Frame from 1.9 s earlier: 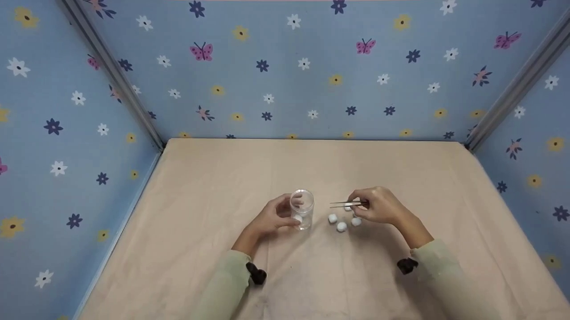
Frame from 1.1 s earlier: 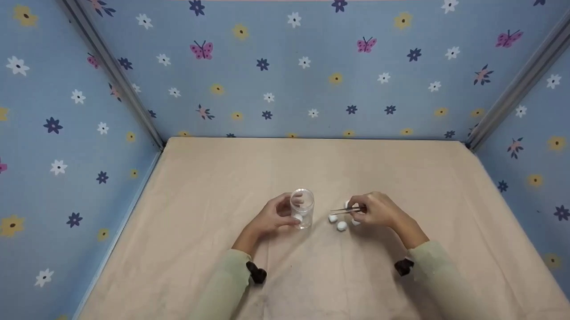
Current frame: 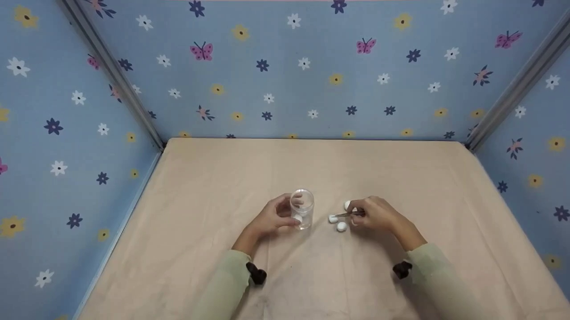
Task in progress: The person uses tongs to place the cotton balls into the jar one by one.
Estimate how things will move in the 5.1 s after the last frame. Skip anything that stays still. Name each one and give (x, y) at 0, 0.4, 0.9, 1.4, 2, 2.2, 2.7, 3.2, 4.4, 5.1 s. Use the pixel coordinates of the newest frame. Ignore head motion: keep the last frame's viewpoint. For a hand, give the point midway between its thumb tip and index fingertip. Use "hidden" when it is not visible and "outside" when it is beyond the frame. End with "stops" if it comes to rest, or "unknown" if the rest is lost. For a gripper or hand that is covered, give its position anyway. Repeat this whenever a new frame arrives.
metal tweezers: (349, 214) (349, 214) (350, 211) (351, 208) (352, 199) (352, 198) (353, 193) (352, 191) (343, 186) (330, 187)
white cotton ball: (332, 219) (333, 219) (334, 216) (334, 212) (335, 203) (335, 201) (335, 195) (334, 193) (324, 188) (310, 189)
right hand: (344, 212) (344, 212) (345, 210) (346, 206) (347, 198) (347, 196) (349, 191) (347, 189) (339, 184) (326, 185)

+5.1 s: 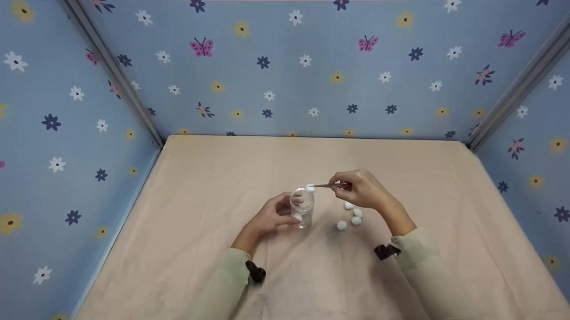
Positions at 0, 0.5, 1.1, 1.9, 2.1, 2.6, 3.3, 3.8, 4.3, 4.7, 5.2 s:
metal tweezers: (330, 186) (327, 188) (325, 191) (334, 191) (338, 190) (347, 190) (356, 188) (361, 187) (366, 192) (366, 199) (366, 204)
white cotton ball: (310, 188) (306, 190) (306, 203) (307, 218) stops
right hand: (326, 184) (322, 186) (321, 189) (330, 189) (333, 188) (341, 188) (353, 186) (357, 186) (360, 191) (359, 197) (360, 203)

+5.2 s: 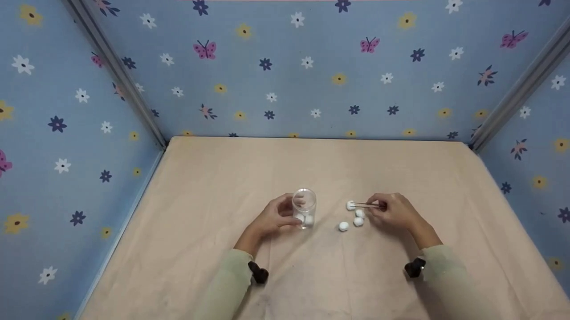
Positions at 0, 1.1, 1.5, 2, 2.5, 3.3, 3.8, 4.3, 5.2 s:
metal tweezers: (368, 204) (368, 206) (370, 200) (369, 195) (364, 190) (355, 186) (347, 185) (338, 186) (328, 191)
white cotton ball: (351, 205) (351, 205) (352, 200) (350, 193) (345, 189) (334, 185) (326, 183) (317, 187) (306, 193)
right hand: (362, 204) (361, 205) (364, 199) (363, 193) (358, 188) (347, 184) (340, 183) (331, 185) (321, 190)

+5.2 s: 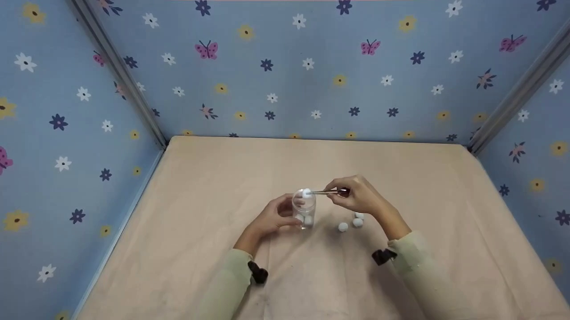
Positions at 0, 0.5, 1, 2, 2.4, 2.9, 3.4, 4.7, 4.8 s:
metal tweezers: (328, 192) (328, 192) (337, 189) (359, 194) (370, 197) (375, 202) (378, 207) (376, 214) (377, 214)
right hand: (321, 190) (320, 189) (331, 186) (354, 191) (365, 195) (370, 200) (370, 204) (371, 212) (371, 213)

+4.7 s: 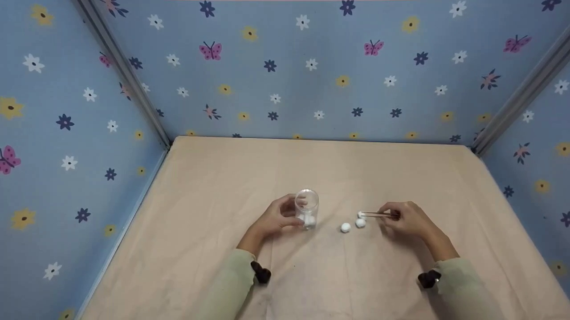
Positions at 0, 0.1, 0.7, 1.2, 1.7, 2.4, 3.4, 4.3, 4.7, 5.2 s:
metal tweezers: (379, 214) (380, 214) (380, 215) (380, 212) (381, 201) (377, 196) (364, 187) (344, 185) (335, 187) (330, 190)
white cotton ball: (362, 215) (362, 215) (362, 215) (362, 214) (363, 203) (358, 197) (343, 189) (323, 187) (314, 190) (309, 194)
right hand: (374, 213) (374, 213) (373, 214) (375, 210) (375, 200) (371, 194) (357, 186) (338, 183) (329, 185) (324, 188)

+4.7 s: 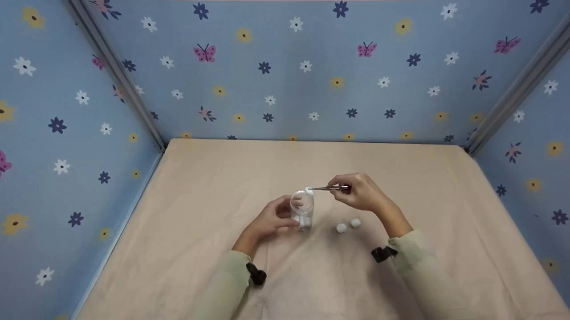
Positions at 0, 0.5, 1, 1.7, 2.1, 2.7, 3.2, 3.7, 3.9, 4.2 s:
metal tweezers: (330, 188) (325, 191) (324, 192) (338, 192) (346, 193) (356, 196) (363, 198) (368, 203) (369, 204) (366, 210)
right hand: (324, 187) (319, 189) (320, 190) (333, 190) (341, 191) (351, 194) (358, 196) (362, 200) (362, 202) (360, 208)

